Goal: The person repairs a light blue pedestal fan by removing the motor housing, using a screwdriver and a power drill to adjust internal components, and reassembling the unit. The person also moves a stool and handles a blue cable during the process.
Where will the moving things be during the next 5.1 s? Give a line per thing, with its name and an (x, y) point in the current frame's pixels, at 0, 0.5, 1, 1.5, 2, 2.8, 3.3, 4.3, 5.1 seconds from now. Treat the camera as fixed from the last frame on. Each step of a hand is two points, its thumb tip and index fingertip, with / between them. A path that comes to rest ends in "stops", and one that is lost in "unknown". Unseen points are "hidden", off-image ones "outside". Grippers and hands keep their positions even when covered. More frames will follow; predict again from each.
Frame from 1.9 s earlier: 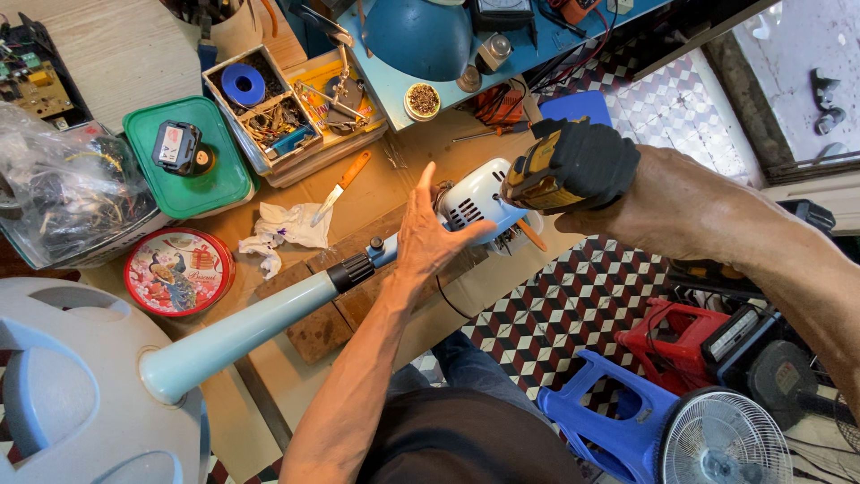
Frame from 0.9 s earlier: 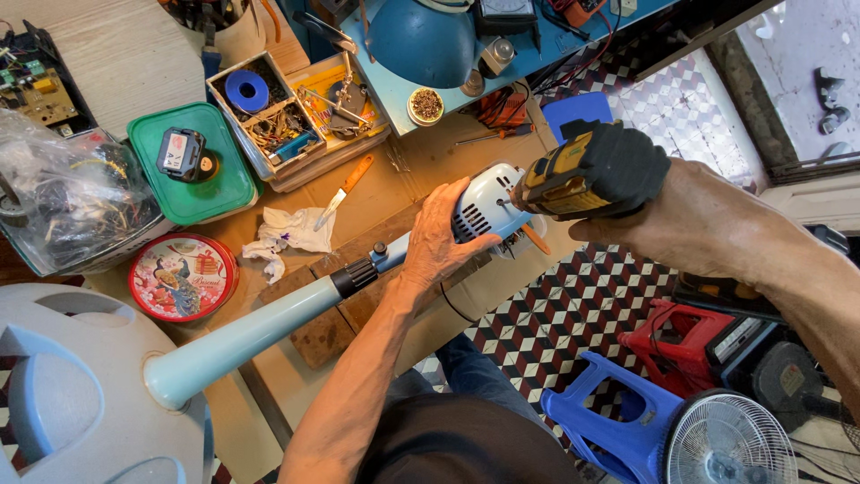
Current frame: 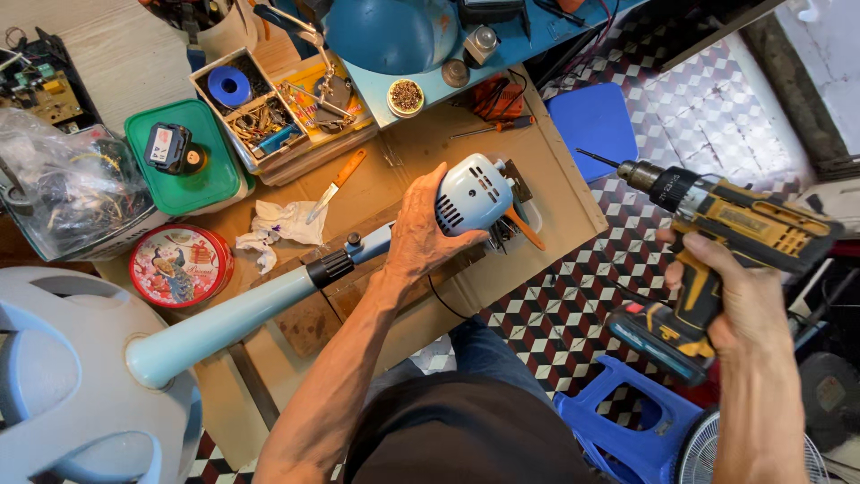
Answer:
light blue pedestal fan: (279, 293) (337, 281) (358, 266) (341, 279) (332, 278) (336, 270) (321, 277) (303, 280) (302, 280)
yellow and black cordless drill: (719, 249) (613, 205) (557, 198) (567, 196) stops
small round white cap: hidden (511, 186) (511, 186) (509, 184) (503, 182) (561, 141) (492, 126) hidden hidden
left hand: (483, 238)/(443, 164) (497, 237)/(442, 166) (511, 226)/(449, 166) (522, 221)/(474, 150) (515, 214)/(474, 151) (516, 214)/(471, 152) stops
right hand: (686, 241)/(694, 217) (609, 197)/(600, 192) (550, 214)/(550, 217) (515, 194)/(508, 177) (519, 178)/(523, 172) (570, 148)/(550, 143) (490, 127)/(483, 121) (423, 64)/(413, 55) (482, 48)/(480, 41)

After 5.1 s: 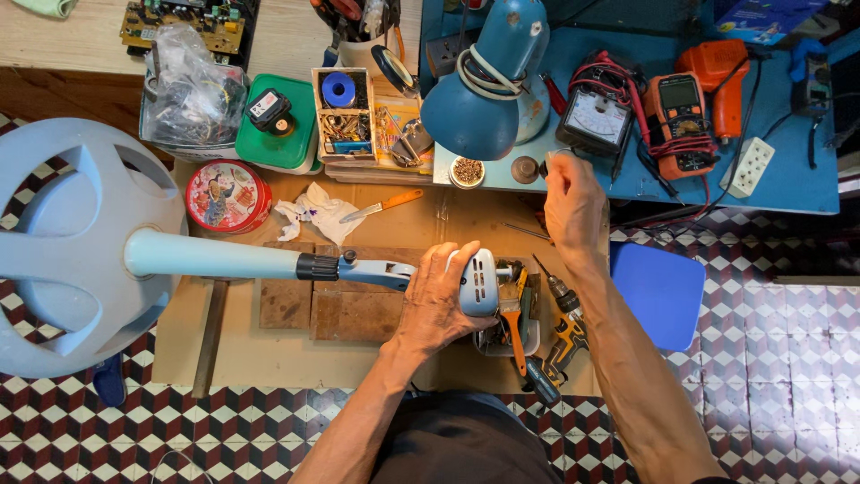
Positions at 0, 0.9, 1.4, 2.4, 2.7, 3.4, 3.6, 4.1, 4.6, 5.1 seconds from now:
light blue pedestal fan: (271, 263) (282, 267) (300, 272) (306, 261) (310, 251) (304, 255) (303, 251) (311, 249) (323, 273) (306, 274)
left hand: (489, 326)/(473, 244) (489, 324)/(478, 243) (501, 322)/(482, 244) (503, 297)/(490, 241) (504, 295)/(494, 239) (507, 294)/(495, 239) (508, 296)/(494, 239) (510, 283)/(489, 238) (493, 241)/(457, 241) (490, 250)/(456, 245)
right hand: (551, 167)/(552, 161) (544, 176)/(543, 163) (509, 273)/(502, 273) (504, 269)/(498, 290) (505, 271)/(500, 290) (516, 260)/(508, 284) (504, 267)/(502, 286) (508, 274)/(503, 280) (510, 276)/(512, 270) (497, 268)/(498, 285)

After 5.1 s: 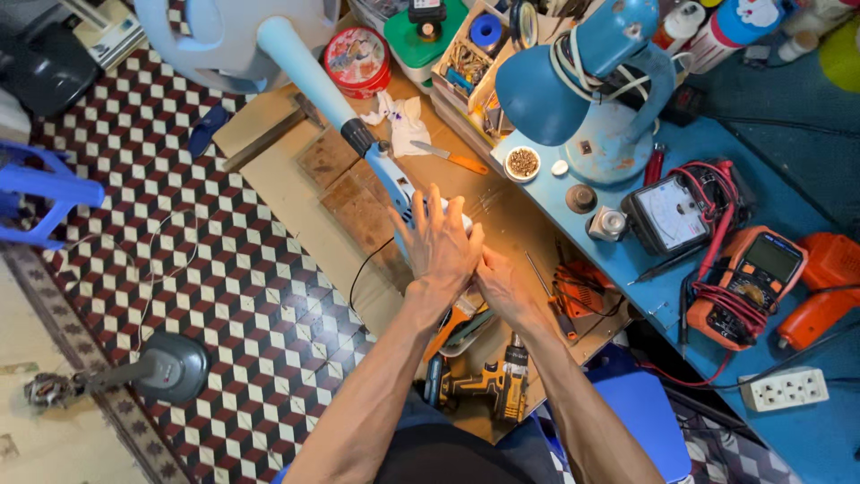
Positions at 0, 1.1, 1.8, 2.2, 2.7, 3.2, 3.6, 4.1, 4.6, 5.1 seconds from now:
light blue pedestal fan: (332, 105) (355, 113) (327, 100) (317, 105) (308, 115) (315, 97) (323, 99) (312, 85) (308, 82) (307, 80)
light blue oscillation pin knob: hidden (570, 216) (560, 178) stops
left hand: (477, 224)/(455, 196) (476, 208)/(454, 199) (436, 199)/(443, 185) (422, 188)/(441, 183) (393, 168)/(412, 150) (370, 192)/(406, 153) (388, 208)/(418, 194) (403, 199)/(412, 190) (390, 204)/(402, 183) (385, 204)/(401, 183)
right hand: (472, 246)/(463, 264) (578, 229)/(584, 221) (585, 188)/(589, 166) (547, 373)/(569, 359) (446, 353)/(477, 329) (404, 283)/(459, 257) (386, 239)/(436, 175) (389, 244)/(436, 183) (385, 242)/(432, 179) (386, 240)/(429, 176)

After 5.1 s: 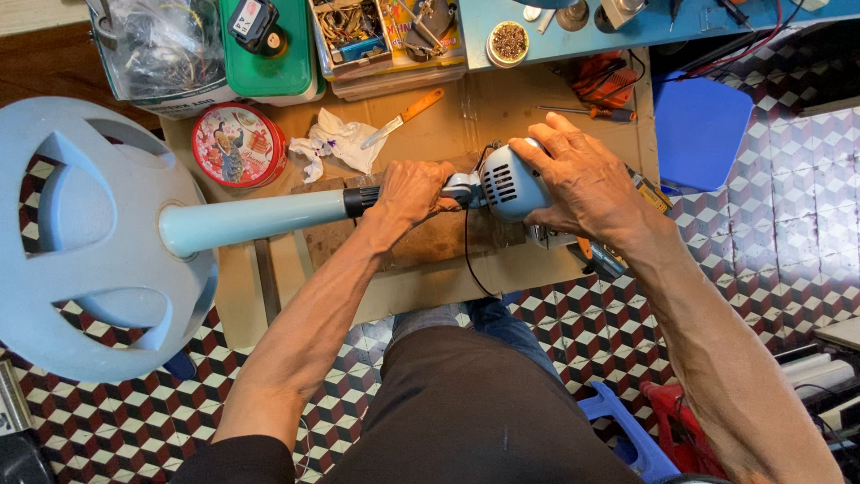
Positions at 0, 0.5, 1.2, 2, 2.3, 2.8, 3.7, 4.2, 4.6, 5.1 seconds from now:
light blue pedestal fan: (314, 208) (327, 206) (404, 153) (322, 208) stops
black power cord: (472, 269) (472, 269) (472, 269) (472, 269) (472, 269) (472, 269) (461, 317) (488, 378) (542, 454) (668, 425)
left hand: (457, 208)/(443, 181) (460, 203)/(453, 176) (430, 197)/(424, 161) (460, 208)/(450, 165) (354, 254)/(341, 222) (414, 281)/(417, 261) (455, 252)/(460, 264) (379, 204)/(378, 210) (408, 238)/(390, 211) outside
right hand: (536, 224)/(513, 142) (531, 231)/(554, 151) (580, 386)/(616, 373) (537, 398)/(552, 374) (529, 373)/(545, 348) (518, 359)/(532, 335) (580, 354)/(556, 337) (674, 477)/(660, 472) outside outside

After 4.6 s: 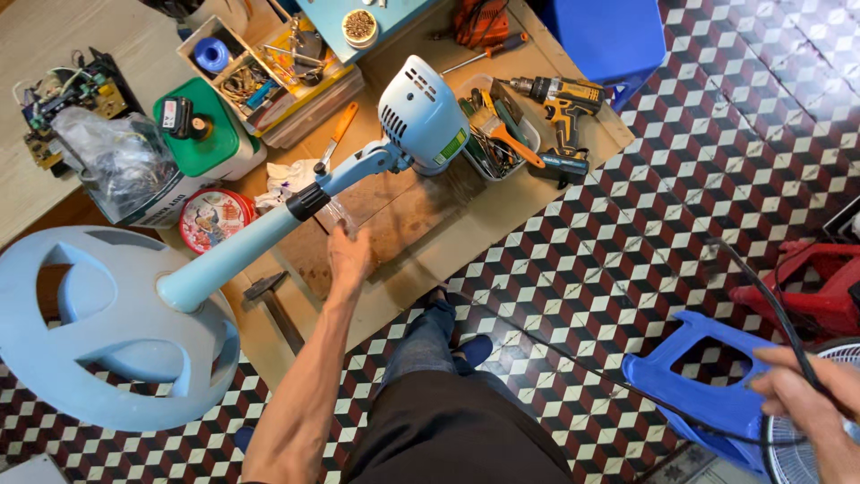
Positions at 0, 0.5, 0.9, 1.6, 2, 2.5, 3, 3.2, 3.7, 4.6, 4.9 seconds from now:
light blue pedestal fan: (266, 231) (266, 231) (266, 231) (279, 227) (265, 232) (272, 260) (281, 283) (290, 282) (466, 267) outside outside
black power cord: (578, 363) (579, 247) (351, 253) (370, 210) (384, 217) (382, 229) (393, 223) (402, 222) (570, 183) outside outside
left hand: (364, 224)/(344, 212) (567, 403)/(592, 335) (253, 267)/(248, 248) (296, 244)/(288, 216) (304, 236)/(302, 210) (323, 252)/(309, 228) (317, 267)/(304, 245) (328, 268)/(313, 247) (505, 259)/(482, 230) outside outside
right hand: (768, 354)/(760, 338) (774, 179)/(714, 211) (467, 219)/(457, 237) (470, 221)/(466, 234) (462, 234)/(457, 245) (428, 233)/(424, 235) (511, 213)/(494, 217) (531, 208)/(513, 209) (514, 227)/(501, 219) outside outside

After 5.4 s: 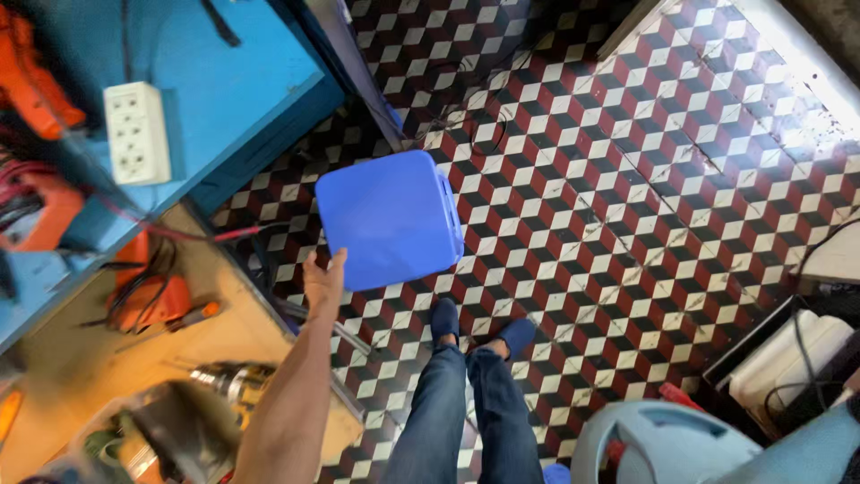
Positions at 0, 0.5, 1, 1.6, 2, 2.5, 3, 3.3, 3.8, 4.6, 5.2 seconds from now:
light blue pedestal fan: (766, 457) (767, 429) outside outside outside outside outside outside outside outside outside
blue plastic stool: (387, 221) (453, 204) (756, 159) outside outside outside outside outside outside outside outside
black power cord: (804, 350) (730, 317) outside outside outside outside outside outside outside outside outside
left hand: (342, 258)/(320, 264) (413, 227)/(403, 229) (797, 128)/(723, 142) outside outside outside outside outside outside outside outside
right hand: (814, 318)/(813, 331) (805, 354)/(804, 372) outside outside outside outside outside outside outside outside outside

